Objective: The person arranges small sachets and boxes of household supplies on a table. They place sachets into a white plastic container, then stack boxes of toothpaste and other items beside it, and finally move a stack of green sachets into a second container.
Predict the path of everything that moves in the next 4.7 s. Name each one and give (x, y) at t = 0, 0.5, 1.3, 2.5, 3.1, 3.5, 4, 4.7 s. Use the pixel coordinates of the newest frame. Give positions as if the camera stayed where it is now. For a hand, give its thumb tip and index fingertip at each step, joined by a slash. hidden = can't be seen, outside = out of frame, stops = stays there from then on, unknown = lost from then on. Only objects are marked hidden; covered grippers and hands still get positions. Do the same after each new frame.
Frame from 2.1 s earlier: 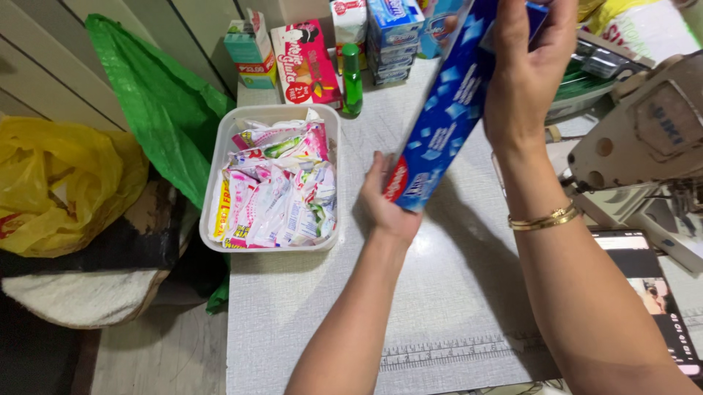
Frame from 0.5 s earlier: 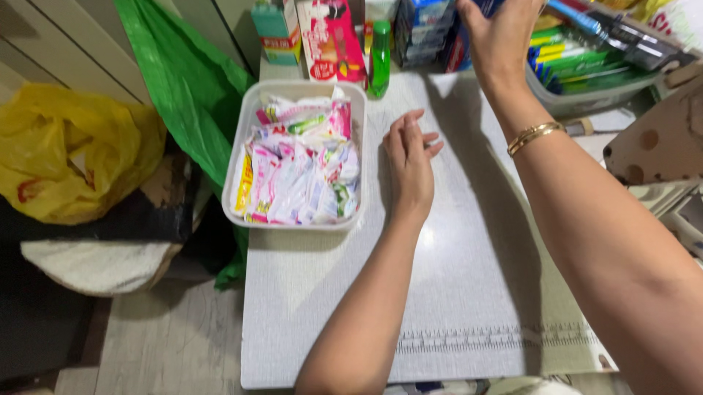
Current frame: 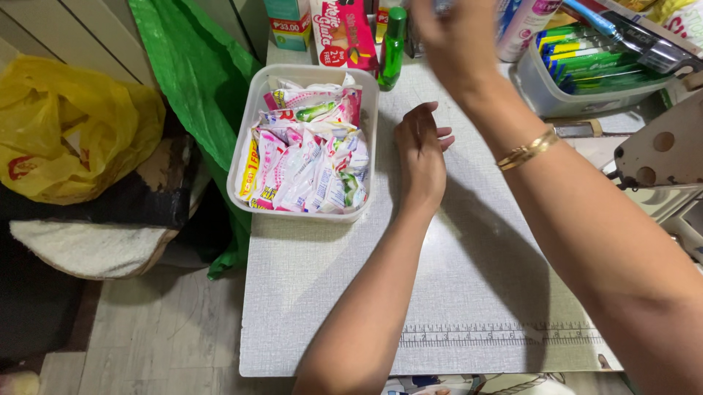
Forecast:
pink and white soap box: (344, 33) (336, 16) outside (474, 138) (491, 186) (484, 125) (466, 139) (500, 184)
left hand: (420, 112)/(434, 106) (417, 115)/(431, 111) (418, 110)/(435, 103) (397, 143)/(426, 103) (479, 138)/(517, 148) (426, 140)/(452, 109) (437, 116)/(475, 100) (541, 57)/(479, 2)
right hand: outside (317, 61)/(333, 36) outside (399, 154)/(405, 112) (503, 55)/(488, 94) (411, 182)/(406, 156) (488, 116)/(464, 120) (519, 111)/(468, 117)

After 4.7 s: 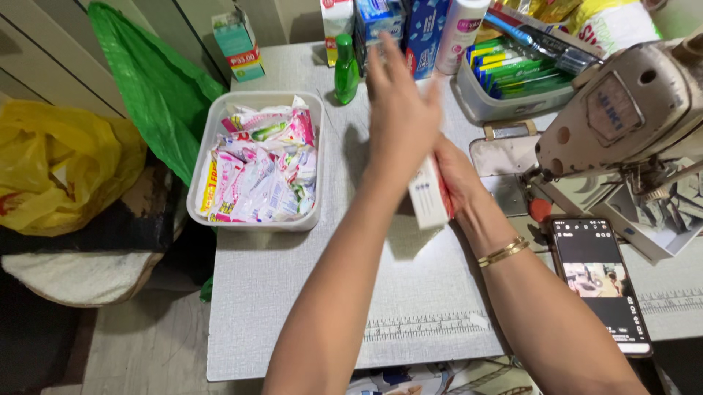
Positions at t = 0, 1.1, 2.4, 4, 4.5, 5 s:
pink and white soap box: (429, 181) (297, 22) (278, 63) stops
small green bottle: (346, 71) (346, 71) (306, 32) (279, 37) stops
bunch of toothbrush packs: (540, 42) (540, 42) (540, 42) (544, 39) outside outside
left hand: (436, 70)/(380, 30) (279, 3)/(261, 3) (305, 24)/(284, 22) (519, 27)/(531, 6) outside outside
right hand: (437, 117)/(399, 126) (418, 109)/(383, 122) (431, 103)/(408, 135) (409, 125)/(402, 126) (409, 126)/(401, 123) (421, 109)/(403, 136)

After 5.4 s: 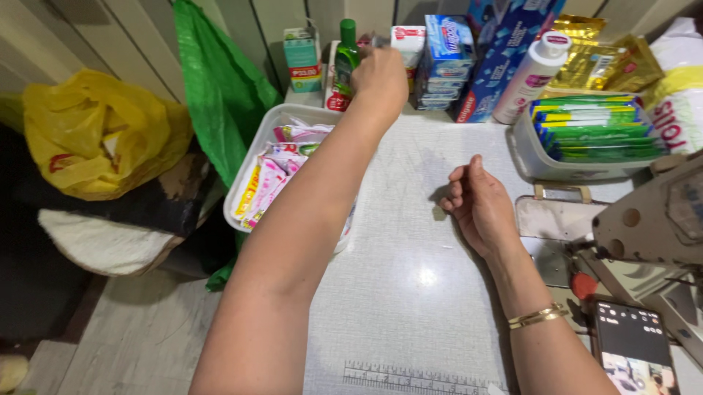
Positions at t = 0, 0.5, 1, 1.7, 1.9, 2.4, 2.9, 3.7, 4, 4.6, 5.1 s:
bunch of toothbrush packs: (371, 46) (386, 83) stops
clear plastic container: (588, 145) (588, 145) (596, 144) (468, 216) (464, 263) (445, 242) (446, 250) (451, 266) (452, 271) (470, 274) (473, 257)
stack of green sachets: (590, 127) (590, 127) (599, 129) (470, 216) (463, 266) (439, 260) (426, 241) (452, 179) (461, 189) (514, 214) (514, 214)
left hand: (388, 70)/(380, 53) (471, 90)/(471, 89) (567, 169)/(547, 154) (463, 267)/(427, 247) (438, 307)/(402, 278) (419, 284)/(388, 258) (416, 287)/(386, 260) (420, 289)/(388, 276) (423, 315)/(395, 286) (442, 276)/(406, 291) (442, 245)/(437, 265)
right hand: (482, 157)/(456, 179) (480, 159)/(459, 178) (575, 171)/(548, 182) (508, 173)/(522, 153) (474, 246)/(480, 193) (455, 273)/(450, 209) (443, 260)/(445, 195) (460, 205)/(458, 135) (465, 191)/(474, 147) (659, 168)/(590, 186) (550, 200)/(529, 161)

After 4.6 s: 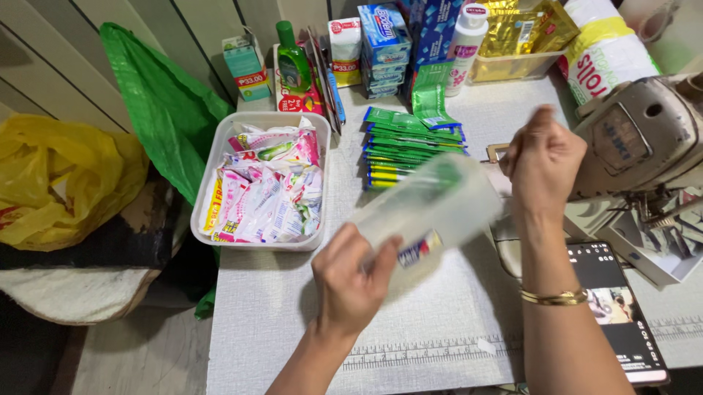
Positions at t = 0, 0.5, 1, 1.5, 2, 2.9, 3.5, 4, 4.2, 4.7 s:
clear plastic container: (417, 225) (416, 210) (429, 214) (429, 255) (417, 217) stops
green and white sachet: (432, 94) (432, 94) (432, 94) (432, 94) (432, 94) (438, 89) (440, 91) (468, 97) (433, 114) (405, 161)
left hand: (400, 237)/(373, 258) (394, 209)/(396, 230) (412, 258)/(395, 282) (401, 279)/(388, 274) (448, 261)/(411, 228) (420, 166)/(399, 154) (421, 166)/(392, 154) (426, 125)/(380, 88) (394, 108)/(356, 71) (386, 155)/(378, 128)
right hand: (558, 111)/(512, 138) (470, 149)/(452, 123) (532, 128)/(457, 108) (414, 219)/(410, 199) (437, 127)/(445, 114) (442, 115)/(448, 110) (464, 115)/(464, 107) (474, 103)/(497, 61) (479, 116)/(493, 85) (449, 167)/(436, 156)

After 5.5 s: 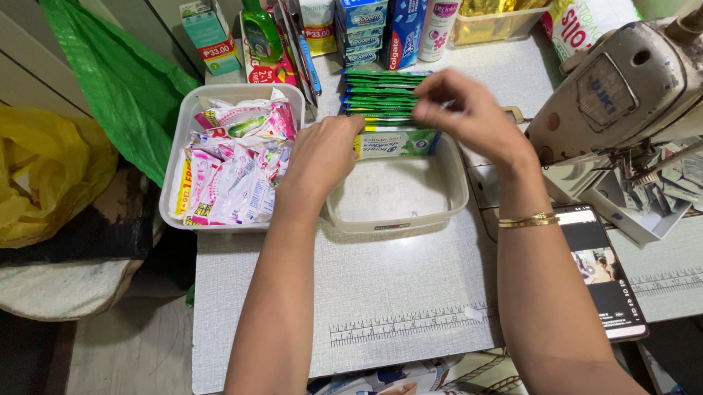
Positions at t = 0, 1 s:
left hand: (344, 143)/(357, 131) (357, 148)/(353, 142)
right hand: (421, 114)/(424, 99) (426, 84)/(428, 76)

